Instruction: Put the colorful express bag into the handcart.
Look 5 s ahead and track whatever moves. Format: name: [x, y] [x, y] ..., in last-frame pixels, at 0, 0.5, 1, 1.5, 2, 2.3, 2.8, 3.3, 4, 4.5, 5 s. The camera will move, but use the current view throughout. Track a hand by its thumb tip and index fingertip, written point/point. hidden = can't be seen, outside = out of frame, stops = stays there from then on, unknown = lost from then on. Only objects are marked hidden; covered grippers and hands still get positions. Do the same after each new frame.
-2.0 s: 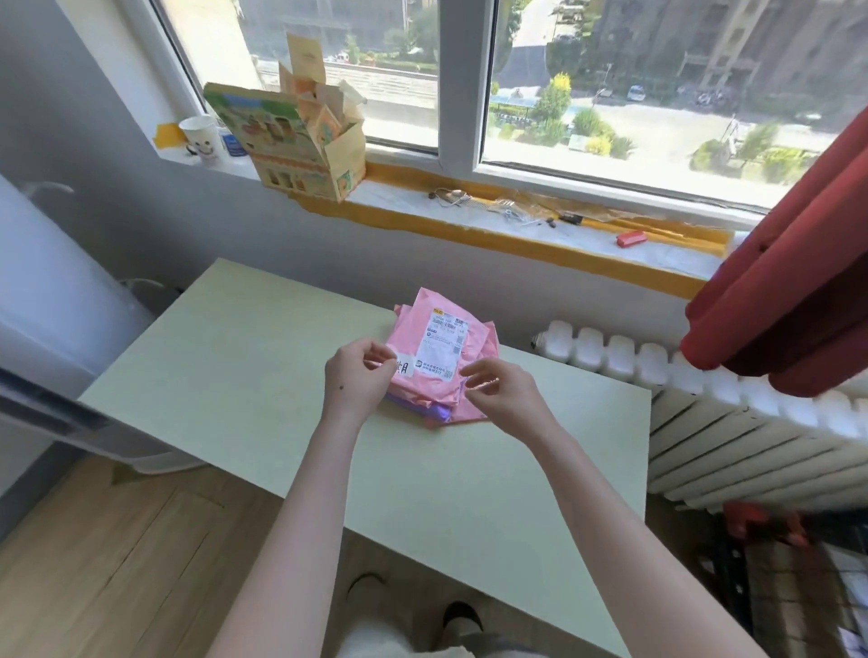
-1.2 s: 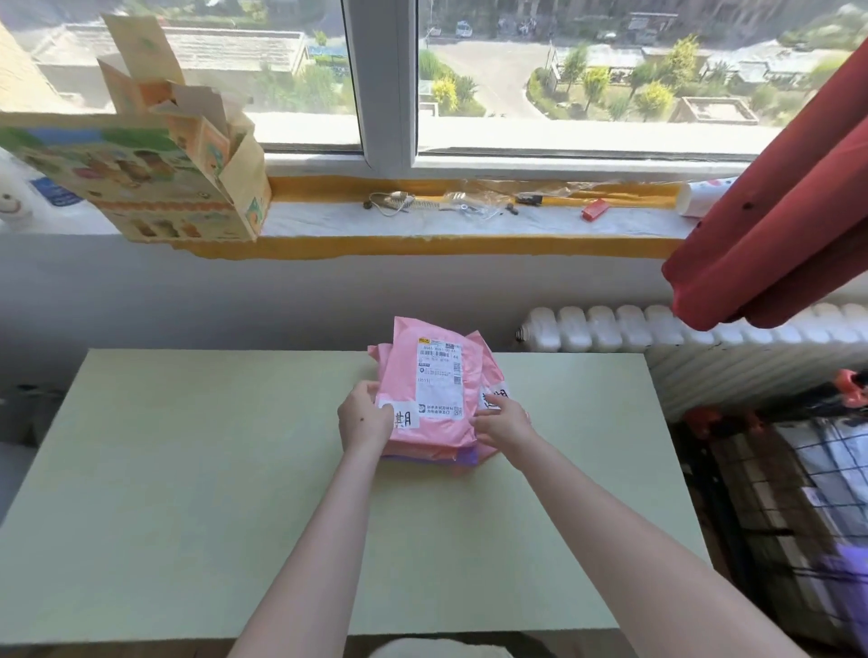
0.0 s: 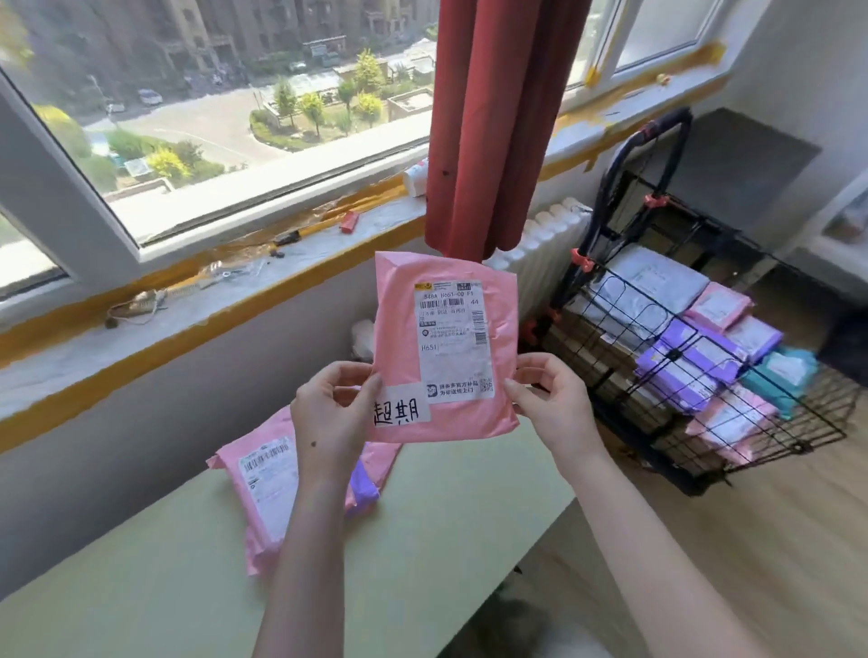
pink express bag with handwritten sticker: [443, 347] [669, 359] outside outside outside outside [831, 325] [806, 321] [774, 330] [769, 339] [769, 339]
left hand: [378, 377]/[380, 373] [583, 372]/[598, 372] [832, 399]/[859, 403] outside [838, 286]/[843, 290] [808, 289]/[810, 292] [782, 310]/[784, 315] [764, 311]/[768, 313] [746, 321]/[741, 323] [786, 280]/[792, 281] [842, 230]/[837, 230]
right hand: [504, 382]/[511, 368] [724, 404]/[741, 395] outside outside outside outside [863, 363]/[860, 359] [820, 355]/[824, 349] [792, 360]/[786, 360] [830, 310]/[821, 306] [867, 247]/[856, 245]

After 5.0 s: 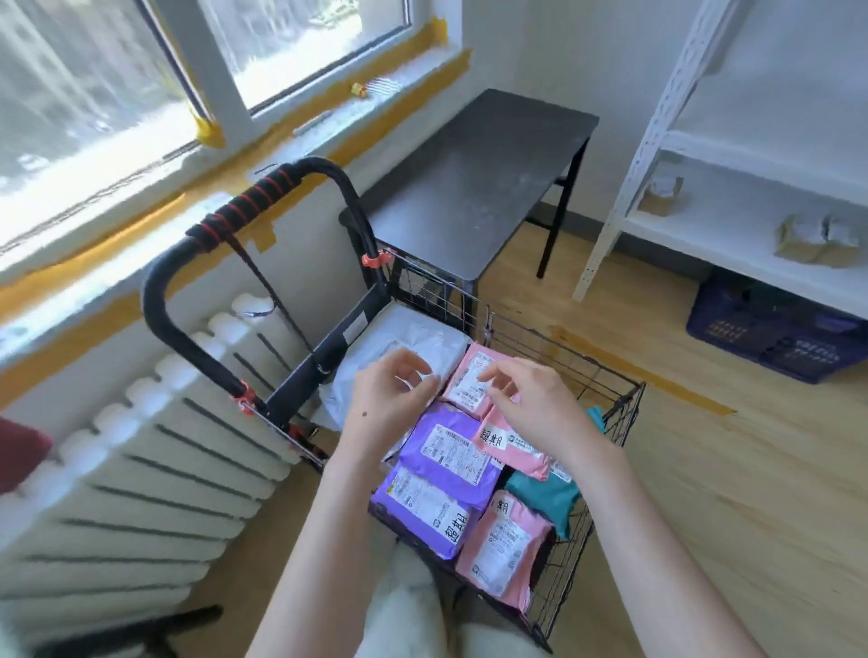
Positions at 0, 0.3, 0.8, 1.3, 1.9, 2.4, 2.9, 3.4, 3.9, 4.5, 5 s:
left hand: [435, 373]/[429, 374] [319, 428]/[315, 427] outside unknown
right hand: [488, 385]/[478, 379] [395, 411]/[380, 406] [126, 647]/[98, 652] outside unknown

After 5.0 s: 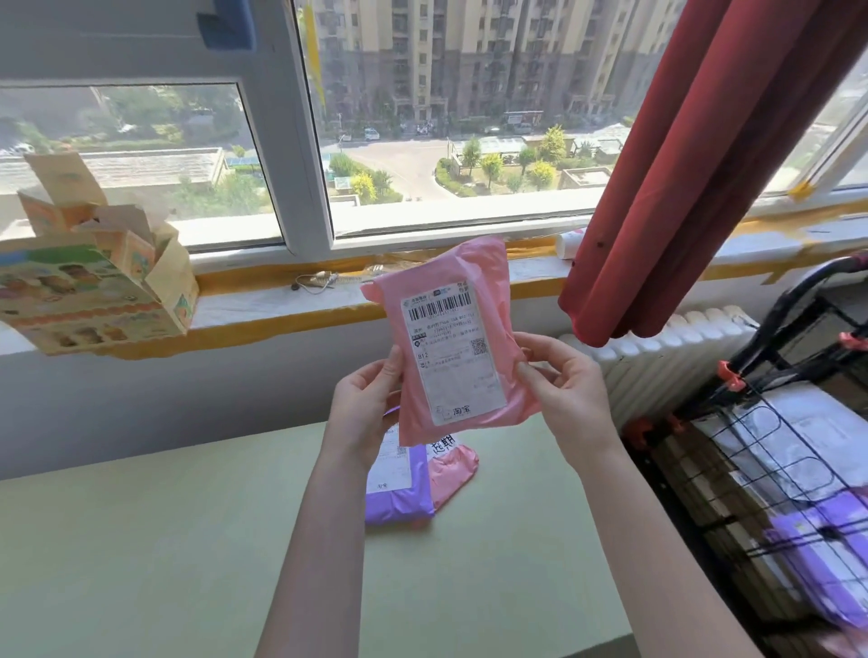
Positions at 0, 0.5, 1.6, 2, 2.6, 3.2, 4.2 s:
thick pink express bag with barcode label: [454, 346] [492, 376] outside outside outside outside outside
left hand: [403, 350]/[422, 365] [443, 389]/[451, 391] [815, 495]/[825, 512] outside outside outside outside
right hand: [514, 365]/[508, 338] [556, 409]/[553, 380] outside outside outside outside outside

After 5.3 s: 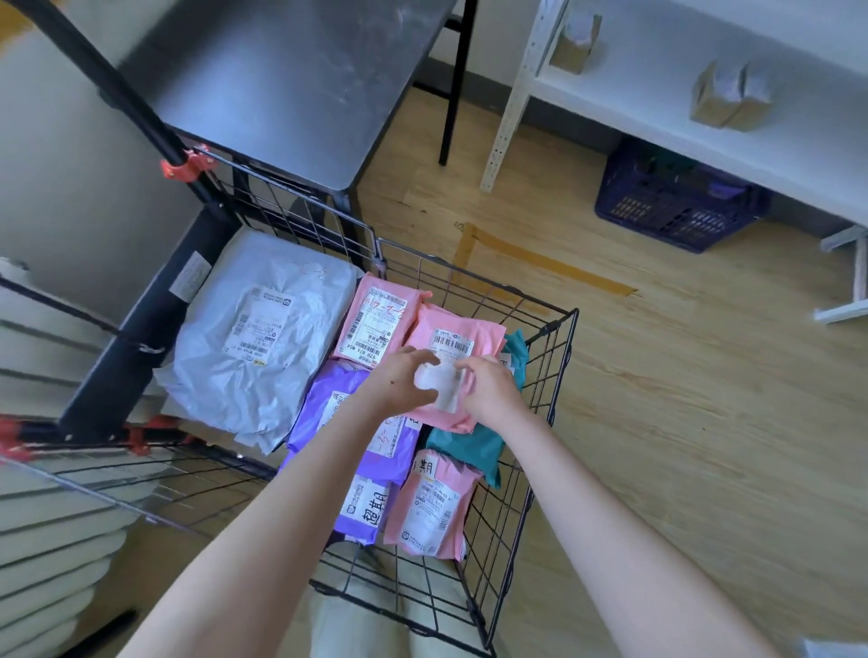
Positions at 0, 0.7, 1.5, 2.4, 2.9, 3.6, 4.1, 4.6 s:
left hand: [432, 392]/[436, 361] [163, 534]/[172, 540] unknown
right hand: [475, 397]/[455, 361] [286, 473]/[265, 447] unknown

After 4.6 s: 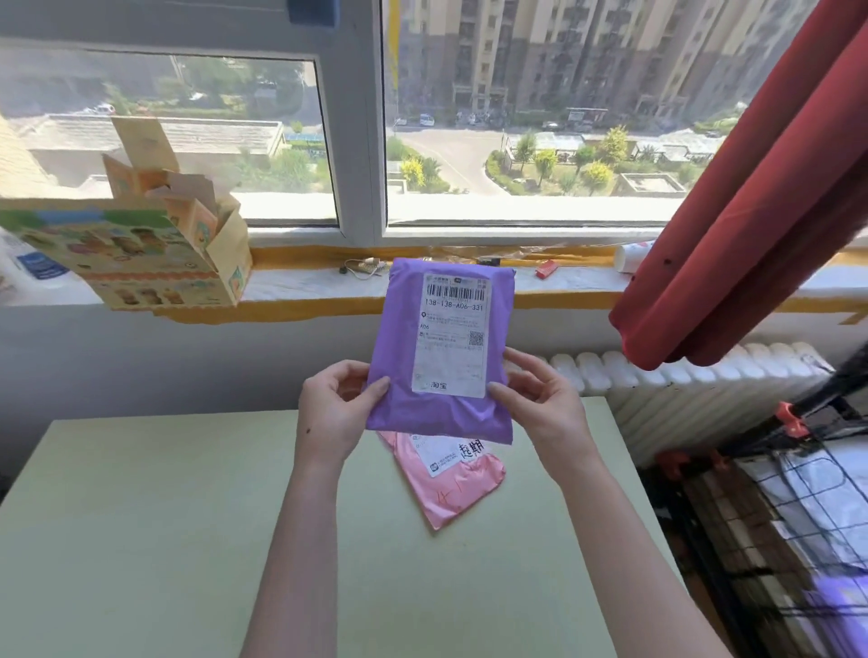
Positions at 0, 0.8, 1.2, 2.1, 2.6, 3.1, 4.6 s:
purple express bag: [445, 349] [605, 337] [771, 397] outside outside outside outside
left hand: [386, 382]/[383, 378] [515, 351]/[519, 342] [651, 396]/[678, 390] outside outside outside outside
right hand: [487, 391]/[493, 353] [640, 411]/[652, 393] [797, 482]/[820, 471] outside outside outside outside

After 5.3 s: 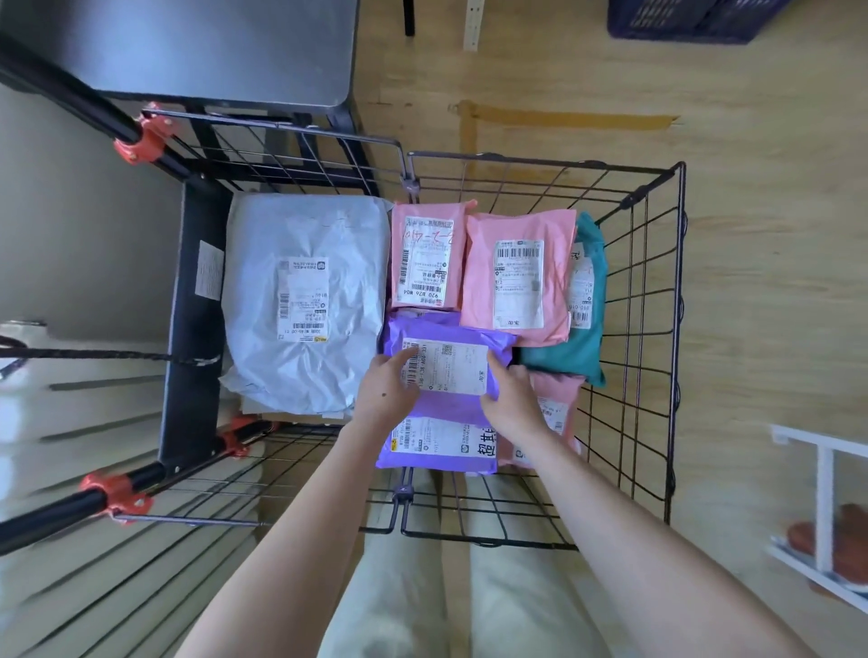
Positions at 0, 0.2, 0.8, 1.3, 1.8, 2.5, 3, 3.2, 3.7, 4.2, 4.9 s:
left hand: [407, 384]/[414, 342] [411, 377]/[411, 338] [423, 378]/[431, 329] [416, 360]/[413, 355] [357, 525]/[359, 541] unknown
right hand: [485, 396]/[491, 351] [484, 388]/[491, 347] [488, 387]/[495, 332] [495, 381]/[485, 352] [469, 475]/[433, 450] outside unknown

